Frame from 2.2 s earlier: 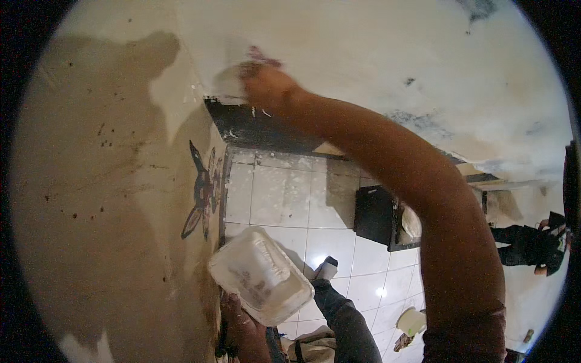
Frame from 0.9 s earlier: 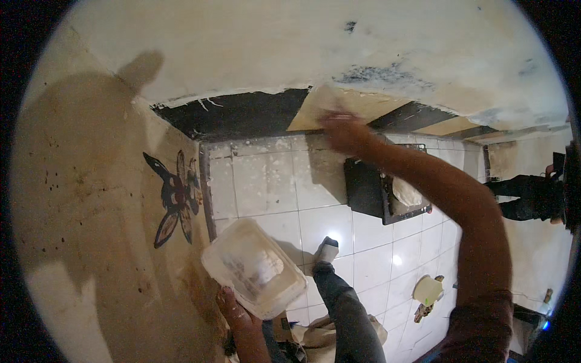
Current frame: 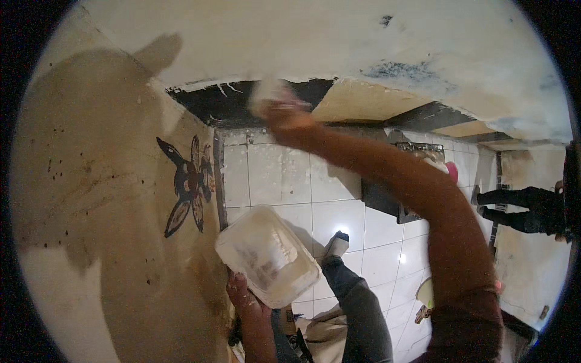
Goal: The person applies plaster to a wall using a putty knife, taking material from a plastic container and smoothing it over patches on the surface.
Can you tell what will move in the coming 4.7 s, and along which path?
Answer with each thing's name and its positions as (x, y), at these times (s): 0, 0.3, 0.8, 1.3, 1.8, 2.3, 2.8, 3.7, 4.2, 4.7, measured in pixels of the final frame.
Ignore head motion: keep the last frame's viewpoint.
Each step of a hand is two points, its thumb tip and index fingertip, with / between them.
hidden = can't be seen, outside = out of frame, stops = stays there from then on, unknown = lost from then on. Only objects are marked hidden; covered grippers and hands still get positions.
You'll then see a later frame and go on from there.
red plastic putty scraper: (275, 97) (249, 79) (389, 122) (440, 93) (360, 110) (468, 112) (405, 95) (274, 93) (336, 73) (186, 85)
white plastic plaster container: (267, 256) (261, 258) (265, 254) (290, 250) (333, 237) (344, 232) (350, 222) (291, 240) (260, 250) (253, 261)
left hand: (241, 274)/(239, 255) (236, 279)/(240, 259) (230, 271)/(244, 256) (264, 265)/(271, 251) (320, 253)/(308, 233) (331, 245)/(319, 227) (334, 240)/(318, 225) (266, 257)/(262, 239) (233, 268)/(238, 247) (224, 284)/(229, 259)
right hand: (286, 113)/(277, 105) (257, 102)/(249, 93) (394, 153)/(391, 148) (440, 113)/(435, 100) (365, 140)/(362, 130) (461, 133)/(459, 121) (396, 112)/(388, 100) (280, 118)/(273, 106) (342, 94)/(327, 84) (200, 122)/(195, 113)

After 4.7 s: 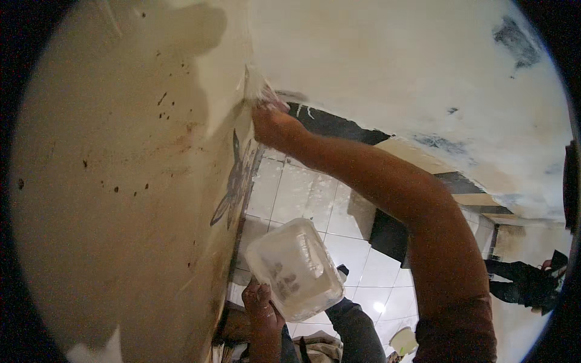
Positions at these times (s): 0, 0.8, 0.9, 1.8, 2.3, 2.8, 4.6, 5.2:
red plastic putty scraper: (262, 90) (275, 71) (323, 70) (420, 116) (257, 49) (492, 173) (531, 323) hidden
white plastic plaster container: (294, 270) (287, 276) (286, 276) (281, 277) (289, 278) (285, 267) (449, 327) (529, 299)
left hand: (266, 284)/(266, 263) (261, 290)/(263, 269) (259, 293)/(261, 269) (249, 299)/(248, 268) (260, 296)/(258, 265) (242, 278)/(253, 258) (426, 347)/(433, 320) (536, 311)/(523, 281)
right hand: (265, 129)/(262, 119) (291, 110)/(288, 95) (327, 103)/(317, 89) (415, 135)/(404, 118) (265, 99)/(260, 88) (487, 187)/(492, 179) unknown

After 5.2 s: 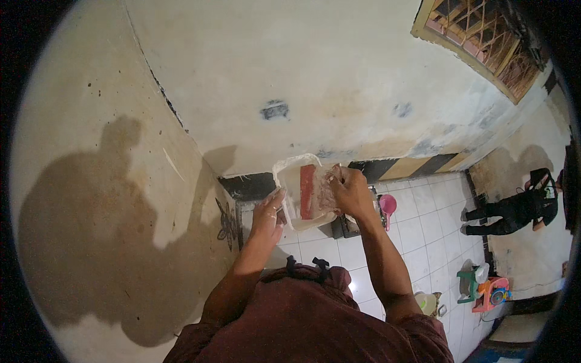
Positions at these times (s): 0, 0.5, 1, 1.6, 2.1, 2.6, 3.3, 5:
red plastic putty scraper: (318, 191) (329, 186) (330, 186) (323, 186) (318, 184) (327, 175) (325, 177) (261, 110)
white plastic plaster container: (300, 191) (305, 188) (309, 190) (309, 187) (308, 187) (304, 179) (315, 176) (215, 223)
left hand: (282, 191)/(285, 188) (290, 190)/(288, 183) (296, 191)/(291, 184) (299, 187)/(292, 178) (305, 187)/(297, 177) (293, 179)/(287, 172) (313, 177)/(303, 166) (219, 222)/(224, 219)
right hand: (332, 174)/(335, 182) (338, 169)/(344, 171) (338, 173)/(343, 173) (331, 174)/(334, 175) (324, 176)/(328, 177) (348, 167)/(340, 173) (333, 162)/(335, 166) (299, 97)/(299, 98)

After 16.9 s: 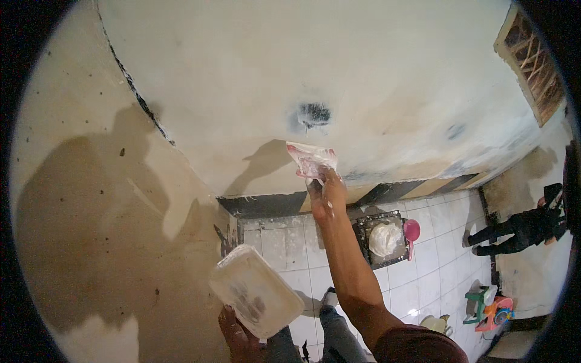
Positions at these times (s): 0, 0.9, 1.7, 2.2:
red plastic putty scraper: (311, 160) (334, 165) (306, 139) (322, 108)
white plastic plaster container: hidden (262, 286) (246, 302) (247, 303)
right hand: (325, 164)/(322, 159) (328, 166)/(327, 166) (295, 158)/(291, 142) (312, 139)/(317, 138)

